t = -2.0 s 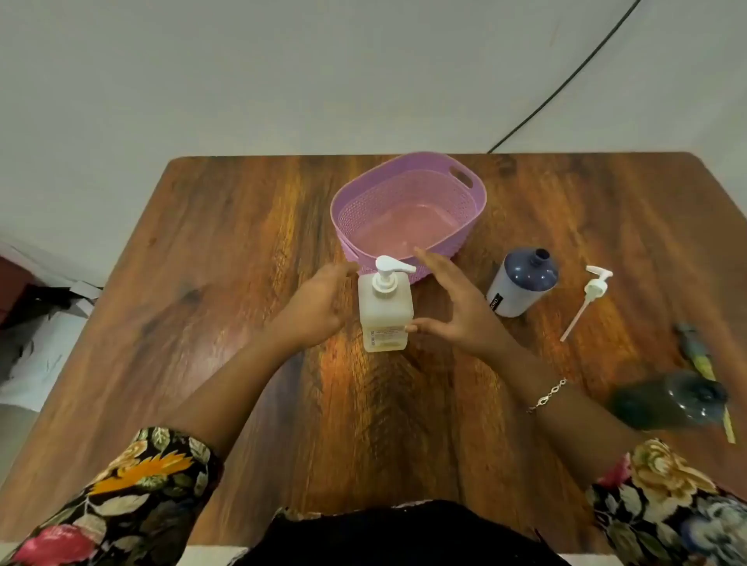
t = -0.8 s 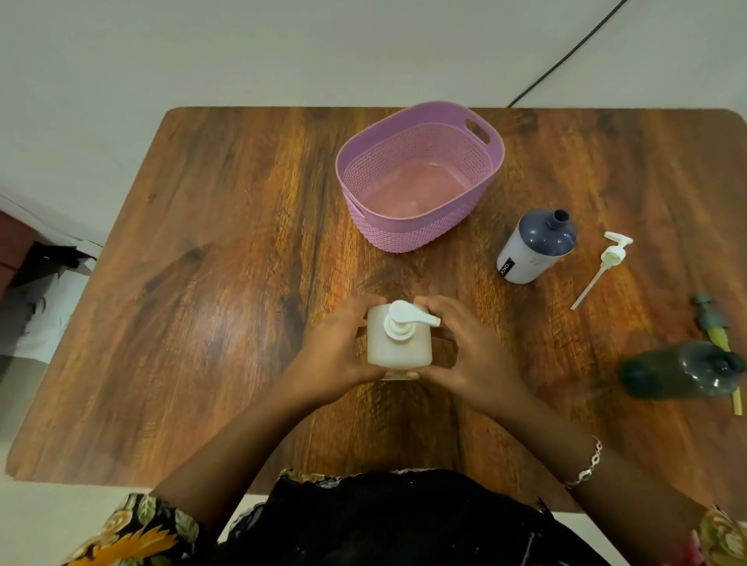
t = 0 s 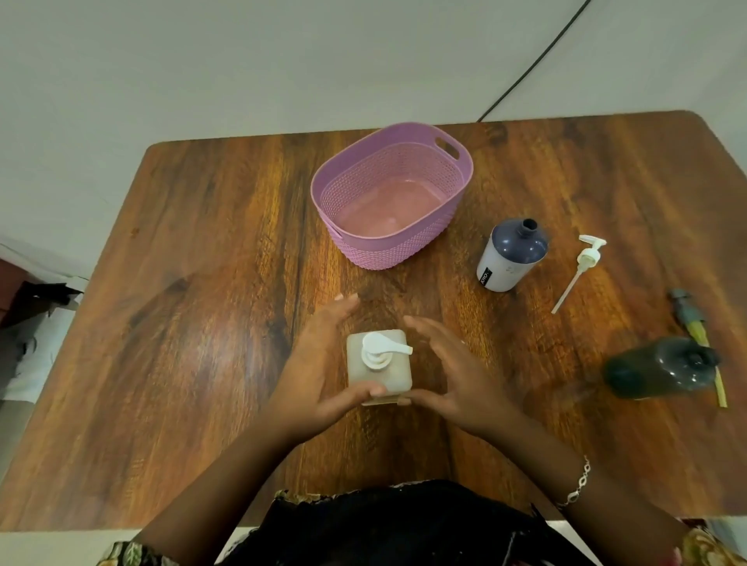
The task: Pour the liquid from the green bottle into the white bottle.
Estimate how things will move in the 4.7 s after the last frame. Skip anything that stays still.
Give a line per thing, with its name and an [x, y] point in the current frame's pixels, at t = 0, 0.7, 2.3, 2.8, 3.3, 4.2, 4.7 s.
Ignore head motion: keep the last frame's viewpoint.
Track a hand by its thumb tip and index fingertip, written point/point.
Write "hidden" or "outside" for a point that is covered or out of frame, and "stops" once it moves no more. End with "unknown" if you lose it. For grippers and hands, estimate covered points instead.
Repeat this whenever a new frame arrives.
white pump bottle: [379, 366] [379, 366] [379, 366] [379, 366] [379, 366] [386, 395] [387, 402]
dark green translucent bottle: [659, 368] [659, 368] hidden hidden [506, 424] [442, 363] [443, 372]
left hand: [389, 375]/[362, 297] [672, 412]/[646, 302] [647, 390]/[585, 296] [576, 468]/[522, 344] [481, 510]/[457, 422] [371, 371]/[384, 340] [372, 381]/[389, 341]
right hand: [396, 388]/[403, 314] [566, 407]/[575, 354] unknown

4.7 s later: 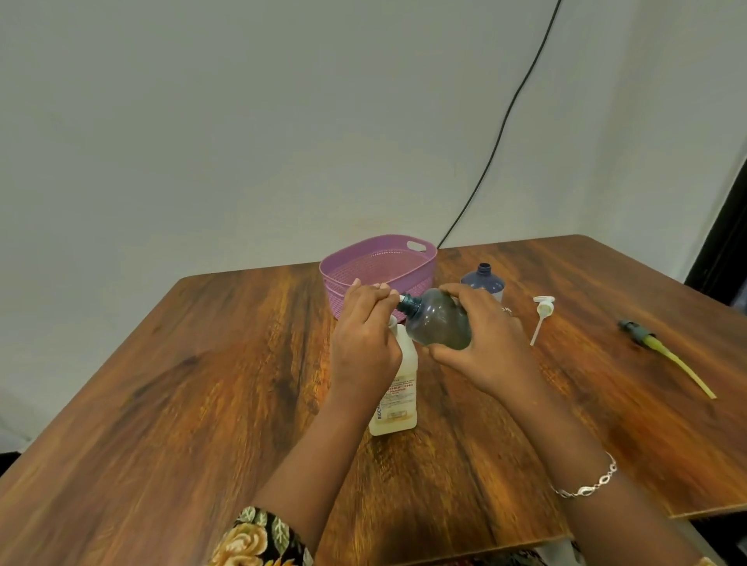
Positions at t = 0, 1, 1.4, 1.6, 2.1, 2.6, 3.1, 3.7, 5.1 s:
left hand: [383, 314]/[393, 294] [380, 314]/[390, 295] [378, 314]/[386, 290] [379, 320]/[389, 298] [376, 311]/[390, 299] [379, 308]/[391, 297] [372, 311]/[385, 294] [379, 312]/[387, 289] [401, 344]/[389, 301]
right hand: [423, 343]/[437, 283] [422, 339]/[434, 280] [420, 330]/[431, 269] [421, 339]/[431, 280] [421, 343]/[431, 282] [424, 341]/[430, 278] [421, 338]/[431, 275] stops

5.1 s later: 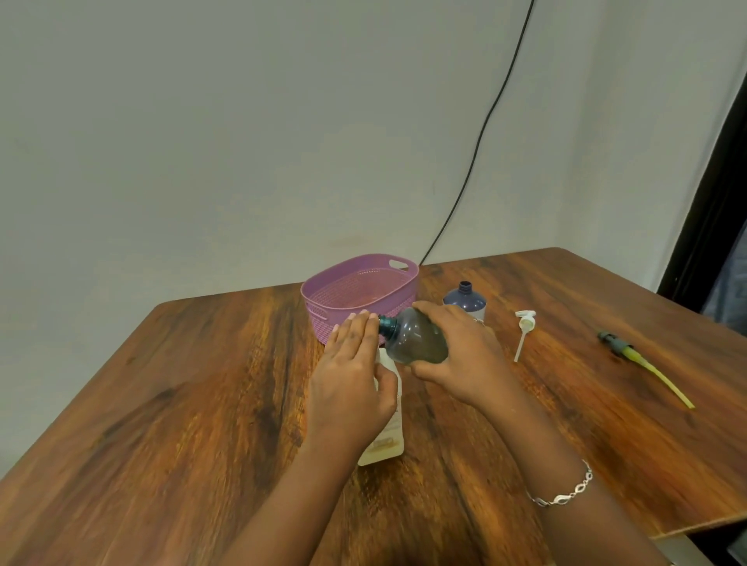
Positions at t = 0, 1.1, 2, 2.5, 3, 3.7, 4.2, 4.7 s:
left hand: [384, 371]/[370, 326] [361, 354]/[370, 316] [362, 364]/[368, 324] [366, 368]/[372, 328] [366, 362]/[374, 329] [373, 378]/[370, 310] [354, 364]/[365, 313] [359, 363]/[369, 335]
right hand: [403, 358]/[410, 295] [405, 352]/[408, 287] [405, 360]/[409, 296] [406, 361]/[410, 296] [407, 361]/[409, 296] [394, 368]/[410, 302] [392, 371]/[412, 311] [399, 378]/[417, 324]

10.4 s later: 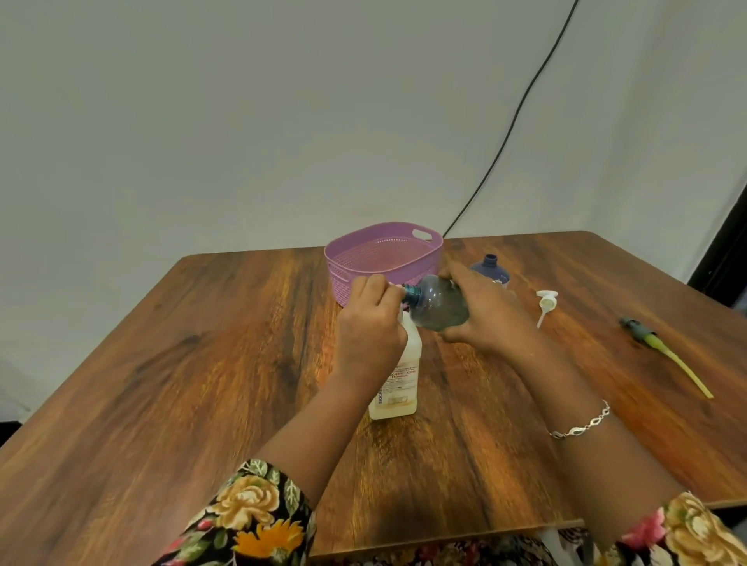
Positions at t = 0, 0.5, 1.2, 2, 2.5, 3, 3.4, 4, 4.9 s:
left hand: [387, 302]/[397, 299] [388, 297]/[396, 299] [391, 276]/[397, 283] [384, 291]/[397, 290] [382, 297]/[394, 291] [387, 290]/[395, 294] stops
right hand: [432, 334]/[435, 279] [432, 333]/[434, 279] [429, 321]/[437, 264] [429, 332]/[437, 278] stops

